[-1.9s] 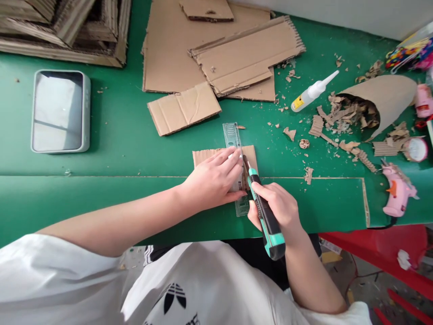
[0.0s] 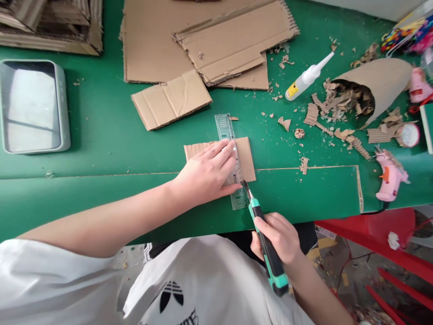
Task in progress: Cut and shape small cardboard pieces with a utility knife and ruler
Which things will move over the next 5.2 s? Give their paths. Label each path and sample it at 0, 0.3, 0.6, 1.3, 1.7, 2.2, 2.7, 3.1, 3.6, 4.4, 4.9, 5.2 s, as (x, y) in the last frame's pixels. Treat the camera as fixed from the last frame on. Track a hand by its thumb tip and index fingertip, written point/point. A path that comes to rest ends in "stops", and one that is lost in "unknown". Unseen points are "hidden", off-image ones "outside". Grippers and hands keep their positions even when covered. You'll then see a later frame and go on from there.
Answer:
green and black utility knife: (267, 246) (276, 256) (285, 221) (258, 190) (259, 199) (269, 237) (280, 258) (270, 184) (262, 184) (261, 198) (266, 228) (266, 238)
right hand: (255, 232)/(254, 219) (264, 240)/(263, 226) (267, 205)/(268, 188) (245, 178)/(241, 161) (247, 188)/(242, 173) (254, 218)/(251, 202) (265, 239)/(260, 222) (253, 176)/(253, 156) (246, 170)/(242, 157) (248, 184)/(241, 171) (252, 210)/(246, 196) (254, 220)/(247, 207)

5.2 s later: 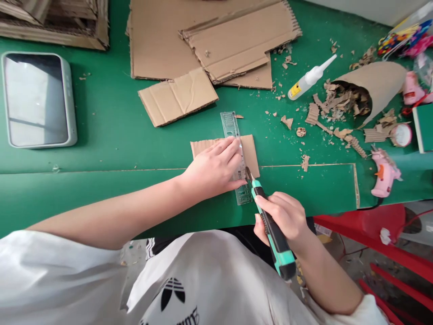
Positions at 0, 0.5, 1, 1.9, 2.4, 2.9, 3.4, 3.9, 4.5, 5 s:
green and black utility knife: (272, 229) (272, 240) (269, 239) (285, 225) (259, 185) (264, 189) (271, 230) (271, 240) (285, 222) (268, 179)
clear plastic ruler: (235, 158) (234, 158) (201, 128) stops
left hand: (245, 182)/(240, 152) (242, 181)/(237, 152) (232, 171)/(228, 151) (236, 184)/(231, 150) (236, 181)/(234, 151) stops
right hand: (259, 214)/(254, 200) (260, 224)/(256, 212) (258, 225)/(255, 214) (268, 208)/(267, 190) (248, 175)/(243, 159) (251, 175)/(245, 162) (257, 212)/(252, 197) (259, 227)/(256, 212) (267, 205)/(266, 188) (251, 172)/(250, 152)

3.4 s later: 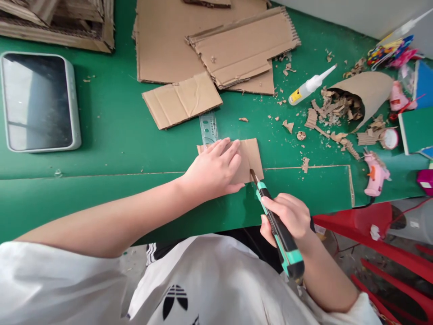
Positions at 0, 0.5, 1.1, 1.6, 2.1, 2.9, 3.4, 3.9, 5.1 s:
green and black utility knife: (279, 230) (279, 239) (293, 221) (276, 181) (274, 186) (284, 233) (304, 250) (275, 177) hidden
right hand: (263, 213)/(260, 198) (265, 227)/(264, 213) (274, 206)/(275, 190) (258, 174)/(258, 156) (257, 175)/(254, 161) (268, 216)/(264, 201) (282, 225)/(280, 210) (258, 169)/(256, 153) unknown

